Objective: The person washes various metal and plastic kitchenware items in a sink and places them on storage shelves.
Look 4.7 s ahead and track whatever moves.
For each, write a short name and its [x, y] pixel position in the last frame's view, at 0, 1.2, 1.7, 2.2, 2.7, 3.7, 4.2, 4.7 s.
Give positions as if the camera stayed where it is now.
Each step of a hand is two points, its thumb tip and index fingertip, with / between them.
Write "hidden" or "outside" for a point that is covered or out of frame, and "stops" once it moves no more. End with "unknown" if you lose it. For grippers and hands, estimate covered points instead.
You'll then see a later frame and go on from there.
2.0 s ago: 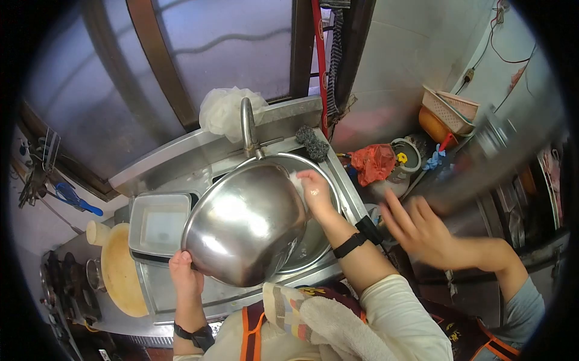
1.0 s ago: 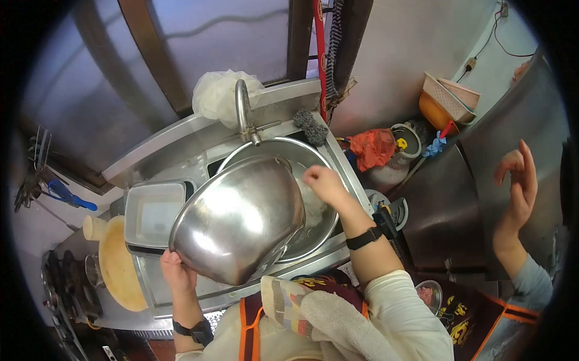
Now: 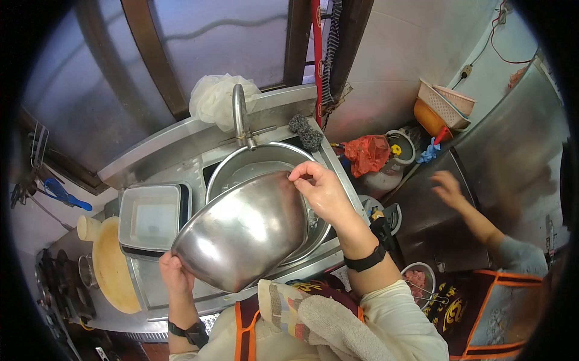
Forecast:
large stainless steel bowl: [241, 230] [226, 226] [249, 229] [252, 221] [255, 200] [254, 195] [265, 196] [250, 221]
white dishcloth: hidden hidden [307, 198] [304, 201] [297, 204] [279, 203] hidden hidden
left hand: [174, 261]/[186, 243] [157, 260]/[171, 245] [230, 263]/[209, 260] [246, 257]/[227, 254] [231, 218]/[209, 197] [221, 224]/[232, 191] [234, 245]/[243, 235] [214, 268]/[206, 251]
right hand: [297, 182]/[294, 180] [282, 227]/[281, 219] [312, 197]/[305, 194] [305, 206]/[304, 202] [294, 227]/[290, 217] [295, 219]/[291, 205] [306, 188]/[304, 166] [314, 190]/[308, 174]

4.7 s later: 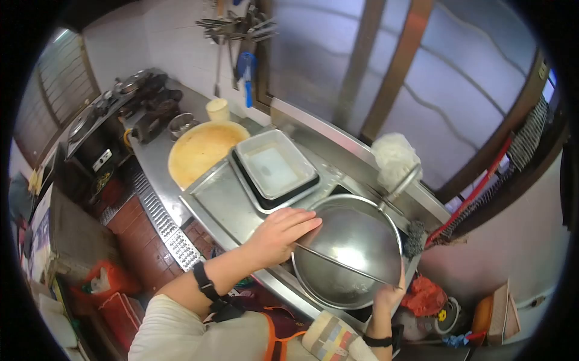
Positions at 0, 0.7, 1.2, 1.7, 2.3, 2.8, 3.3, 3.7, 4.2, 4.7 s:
large stainless steel bowl: [350, 242] [350, 237] [227, 259] [151, 262] [216, 286] [230, 273] [228, 277] [239, 262] [244, 249] [248, 222]
left hand: [304, 237]/[320, 222] [158, 262]/[165, 254] unknown
right hand: [392, 272]/[400, 259] [381, 285]/[391, 282] unknown

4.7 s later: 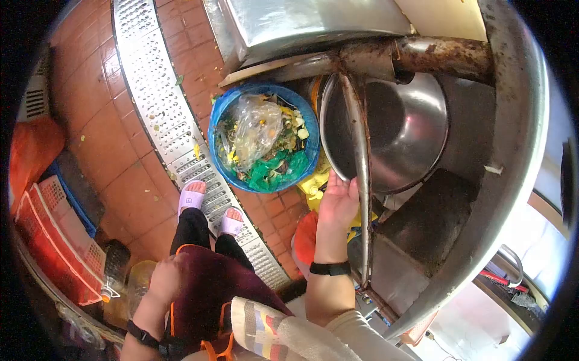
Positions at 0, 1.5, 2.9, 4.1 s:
translucent plastic container: [529, 146] [529, 146] [534, 173] [459, 266]
rectangular stainless steel tray: hidden hidden [552, 236] [481, 298]
black tray with silver rim: [518, 150] [518, 150] [525, 177] [464, 258]
left hand: [184, 268]/[184, 260] [180, 311]/[188, 292] [544, 205]/[543, 191] [472, 274]/[471, 268]
right hand: [358, 179]/[356, 165] [376, 330]/[365, 317] [445, 309]/[446, 298] [426, 301]/[426, 286]

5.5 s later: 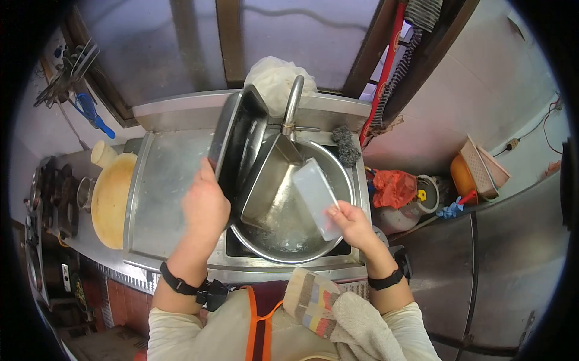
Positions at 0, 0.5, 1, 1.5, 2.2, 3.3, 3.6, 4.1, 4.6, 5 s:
translucent plastic container: [316, 198] [295, 195] [277, 197] [331, 188] [385, 196] [282, 196] [248, 208] [191, 218] [129, 235] [139, 233]
rectangular stainless steel tray: [270, 182] [270, 182] [270, 182] [270, 182] [270, 182] [270, 182] [270, 182] [270, 182] [241, 217] [237, 238]
black tray with silver rim: [238, 149] [169, 171] [155, 198] [206, 194] [286, 200] [192, 181] [203, 219] [195, 227] [136, 242] [146, 241]
left hand: [210, 190]/[201, 159] [149, 219]/[134, 189] [140, 246]/[127, 218] [178, 216]/[171, 196] [251, 203]/[247, 201] [176, 226]/[162, 204] [191, 237]/[195, 230] [156, 250]/[166, 244] [116, 274]/[123, 265] [122, 272]/[130, 262]
right hand: [330, 211]/[326, 215] [283, 237]/[283, 236] [273, 237]/[266, 234] [360, 217]/[352, 201] [410, 241]/[408, 223] [297, 257]/[285, 244] [261, 278]/[241, 265] [279, 223]/[273, 215] [270, 240]/[275, 239] [319, 196]/[312, 201]

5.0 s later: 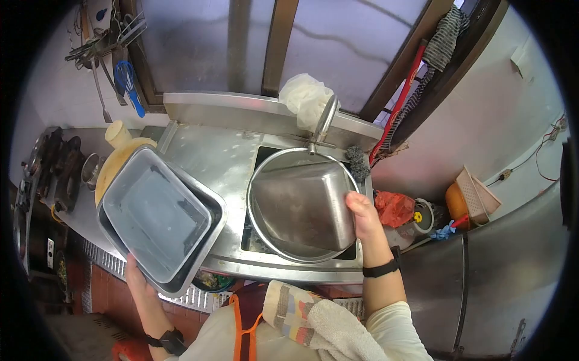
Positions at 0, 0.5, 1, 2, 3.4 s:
translucent plastic container: [156, 214] [188, 222] [190, 259] outside hidden
rectangular stainless steel tray: [303, 206] [333, 202] [296, 244] hidden hidden
black tray with silver rim: [163, 222] [192, 232] [193, 270] outside hidden
left hand: [132, 249]/[141, 241] [155, 252]/[164, 245] [168, 297]/[169, 286] outside unknown
right hand: [347, 194]/[339, 199] [387, 203]/[369, 188] [332, 258]/[333, 242] [238, 347]/[248, 316] unknown

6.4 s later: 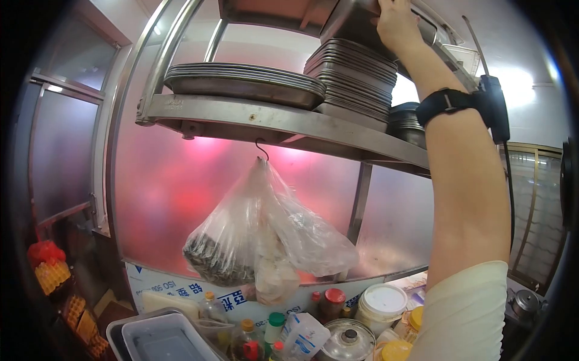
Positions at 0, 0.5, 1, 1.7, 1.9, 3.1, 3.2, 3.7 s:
translucent plastic container: hidden hidden [175, 353] outside outside hidden hidden hidden
black tray with silver rim: hidden hidden [169, 352] outside outside outside outside outside

